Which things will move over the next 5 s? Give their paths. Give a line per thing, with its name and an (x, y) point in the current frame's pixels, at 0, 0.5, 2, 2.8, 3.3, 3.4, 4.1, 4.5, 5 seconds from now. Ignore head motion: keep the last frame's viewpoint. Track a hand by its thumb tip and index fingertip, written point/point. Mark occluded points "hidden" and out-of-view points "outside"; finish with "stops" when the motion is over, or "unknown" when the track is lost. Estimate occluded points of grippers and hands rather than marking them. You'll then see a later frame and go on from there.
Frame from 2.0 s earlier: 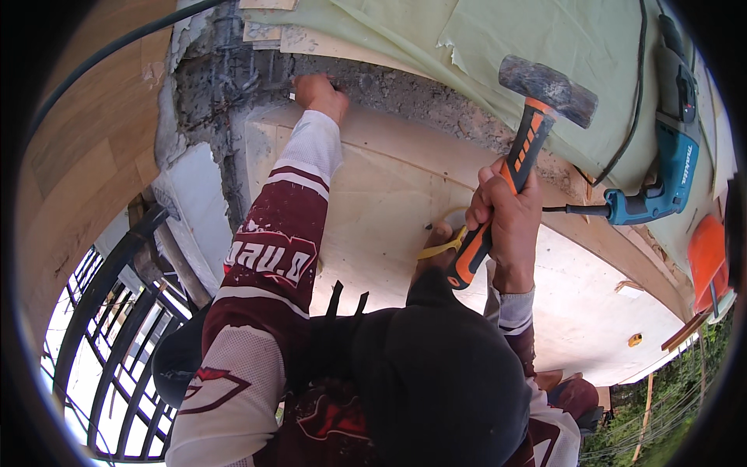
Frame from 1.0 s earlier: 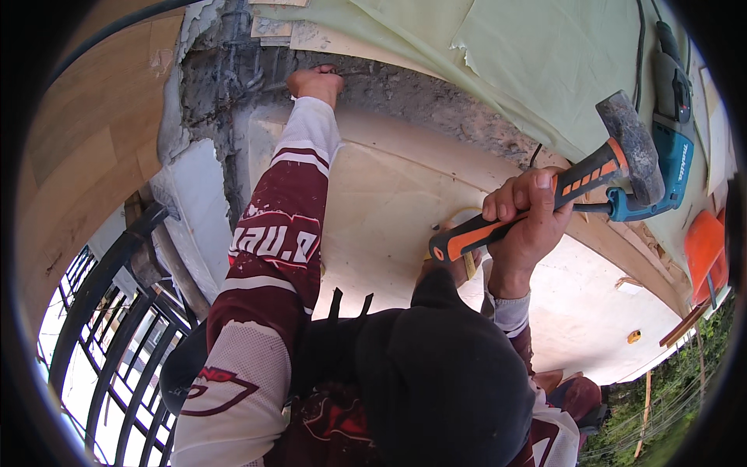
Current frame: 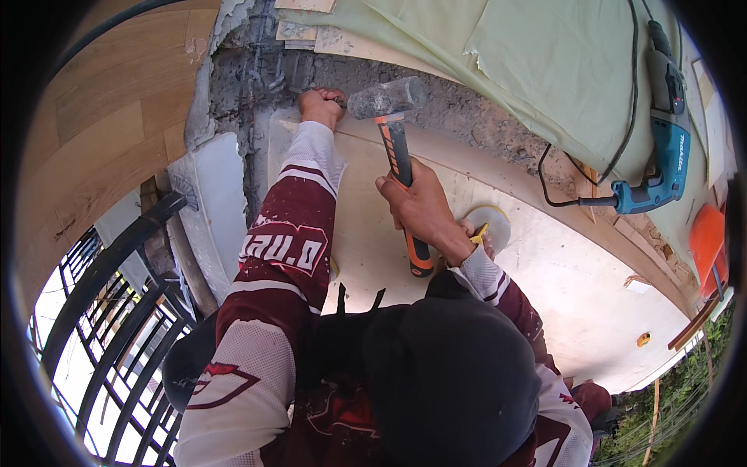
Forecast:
sledgehammer with orange and black handle: (398, 154) (512, 137) (357, 147) (500, 168) (531, 191) (535, 186) (528, 201) (534, 209) (533, 210)
steel chisel: (320, 98) (334, 108) (285, 68) (349, 103) (342, 90) (347, 93) (364, 85) (372, 89) (370, 92)
left hand: (318, 92)/(316, 89) (318, 98)/(316, 95) (283, 58)/(278, 61) (335, 86)/(344, 86) (334, 79)/(333, 75) (333, 80)/(333, 76) (355, 72)/(356, 71) (378, 79)/(378, 85) (373, 94)/(371, 97)
right hand: (386, 180)/(397, 183) (475, 153)/(485, 161) (342, 181)/(354, 177) (475, 183)/(481, 191) (506, 202)/(509, 210) (510, 197)/(515, 205) (505, 221)/(507, 227) (511, 225)/(513, 232) (511, 225)/(513, 233)

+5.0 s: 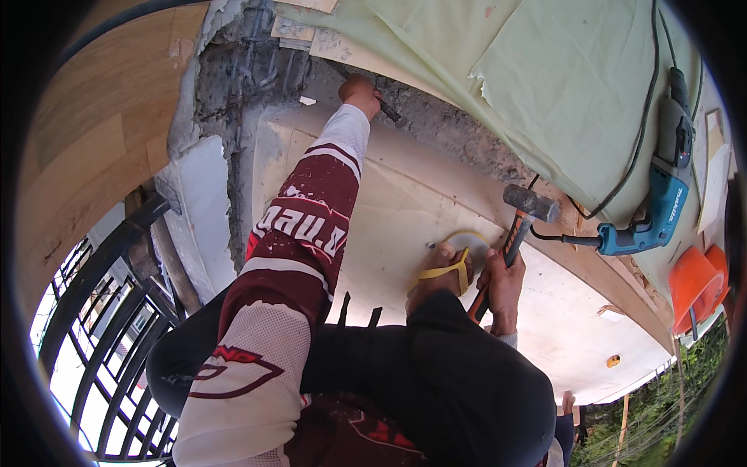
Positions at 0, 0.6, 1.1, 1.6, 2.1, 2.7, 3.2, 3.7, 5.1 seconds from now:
steel chisel: (365, 92) (360, 96) (357, 90) (358, 91) (358, 96) (354, 97) (336, 97) (326, 96) (322, 78)
left hand: (368, 94)/(366, 97) (362, 99)/(363, 101) (364, 88)/(365, 89) (361, 93)/(354, 92) (363, 92)/(354, 90) (347, 83)/(351, 80) (328, 83)/(331, 83) (323, 82)/(325, 78) (314, 69)/(313, 67)

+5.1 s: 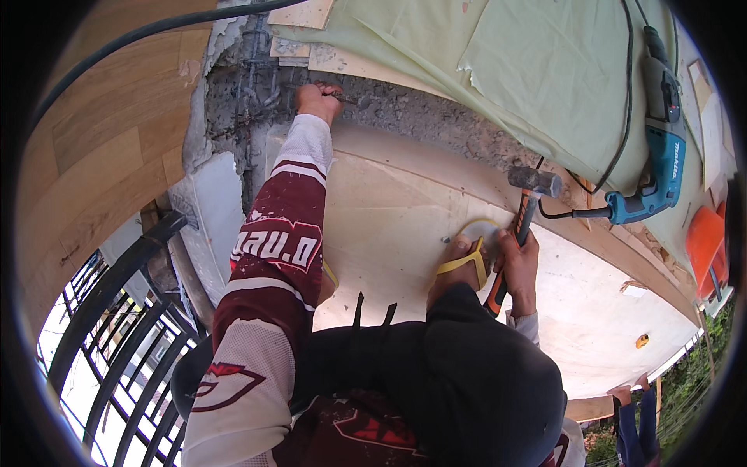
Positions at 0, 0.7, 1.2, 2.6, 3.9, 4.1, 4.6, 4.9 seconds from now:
sledgehammer with orange and black handle: (523, 218) (375, 148) (450, 149) (398, 147) (328, 121) (370, 135) (362, 148) (524, 157)
steel chisel: (322, 93) (316, 87) (320, 78) (320, 99) (322, 70) (316, 75) (321, 70) (323, 70)
left hand: (314, 86)/(312, 83) (309, 80)/(306, 77) (308, 76)/(306, 73) (312, 85)/(308, 81) (309, 69)/(310, 65) (304, 75)/(303, 70) (304, 73)/(307, 66) (301, 74)/(311, 63)
right hand: (503, 229)/(506, 236) (367, 164)/(380, 173) (396, 134)/(404, 146) (377, 170)/(391, 176) (388, 100)/(394, 124) (350, 158)/(370, 160) (351, 172)/(365, 177) (524, 67)/(464, 127)

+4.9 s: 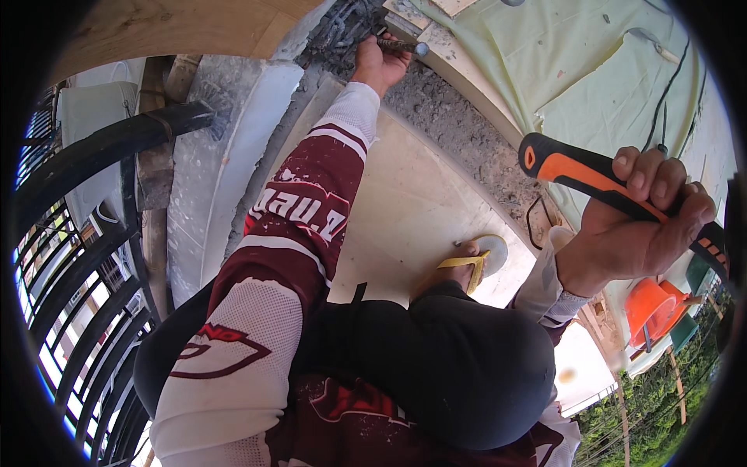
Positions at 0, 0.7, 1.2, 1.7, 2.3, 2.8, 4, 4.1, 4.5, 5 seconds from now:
sledgehammer with orange and black handle: (665, 210) (632, 191) (688, 212) (684, 243) (697, 245) (617, 163) (605, 167) (677, 243) (480, 118) (441, 112)
steel chisel: (392, 46) (394, 36) (394, 37) (390, 33) (388, 33) (388, 33) (392, 37) (390, 34) (378, 40) (365, 49)
left hand: (368, 37)/(386, 33) (368, 32)/(385, 31) (366, 34)/(385, 32) (372, 32)/(379, 29) (366, 31)/(380, 28) (366, 32)/(380, 29) (364, 33)/(382, 34) (363, 32)/(383, 32) (359, 35)/(373, 34) (363, 37)/(369, 37)
right hand: (678, 187)/(644, 187) (589, 103)/(570, 130) (720, 196)/(691, 195) (697, 204)/(662, 215) (712, 226)/(687, 219) (567, 159)/(557, 164) (544, 161)/(542, 173) (635, 176)/(621, 192) (455, 134)/(461, 148) (432, 148)/(448, 160)

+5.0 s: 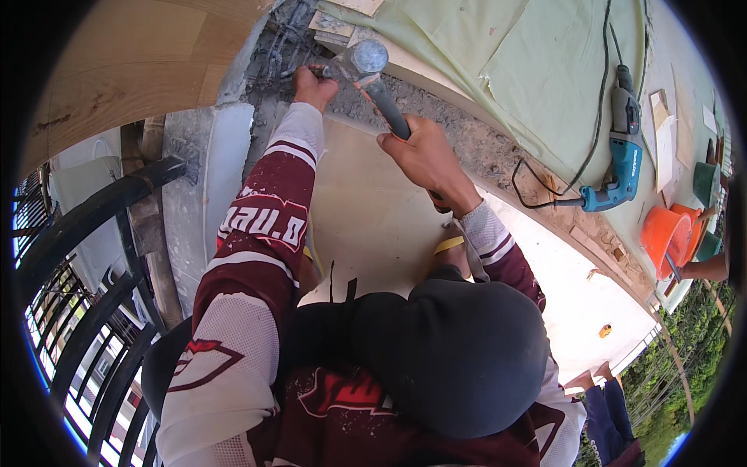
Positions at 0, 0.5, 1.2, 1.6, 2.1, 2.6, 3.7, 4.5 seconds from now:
sledgehammer with orange and black handle: (385, 105) (498, 181) (488, 205) (487, 206) (489, 206) stops
steel chisel: (313, 71) (317, 67) (337, 105) (354, 107) (362, 106) (346, 102) (355, 114) (352, 106)
left hand: (308, 61)/(313, 59) (306, 65)/(305, 65) (331, 89)/(336, 88) (345, 95)/(348, 91) (361, 93)/(364, 89) (346, 87)/(347, 88) (364, 104)/(356, 106) (360, 87)/(360, 88)
right hand: (386, 140)/(406, 147) (479, 200)/(484, 211) (469, 224)/(469, 234) (469, 222)/(469, 232) (470, 219)/(472, 230) (471, 219)/(472, 228) (473, 215)/(471, 224) (472, 216)/(476, 228)

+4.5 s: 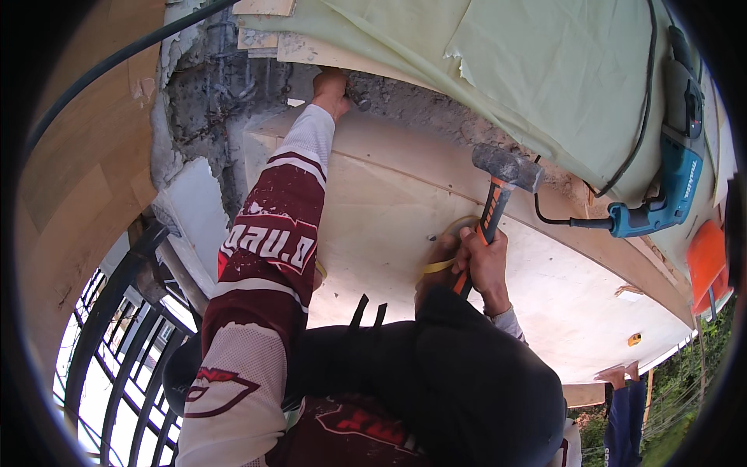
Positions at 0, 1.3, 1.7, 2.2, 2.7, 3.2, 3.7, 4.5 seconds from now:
sledgehammer with orange and black handle: (493, 210) (493, 208) (493, 208) (491, 208) (491, 205) (510, 243) (550, 213) (349, 161)
steel chisel: (341, 93) (320, 86) (320, 87) (315, 89) (317, 84) (320, 77) stops
left hand: (343, 71)/(346, 71) (316, 69)/(321, 66) (316, 71)/(318, 65) (308, 77)/(310, 72) (301, 76)/(304, 71) (310, 72)/(308, 62) stops
right hand: (464, 228)/(468, 242) (467, 227)/(468, 237) (466, 227)/(467, 239) (466, 227)/(467, 237) (465, 223)/(466, 236) (455, 188)/(450, 197) (506, 173)/(494, 195) (346, 164)/(355, 179)

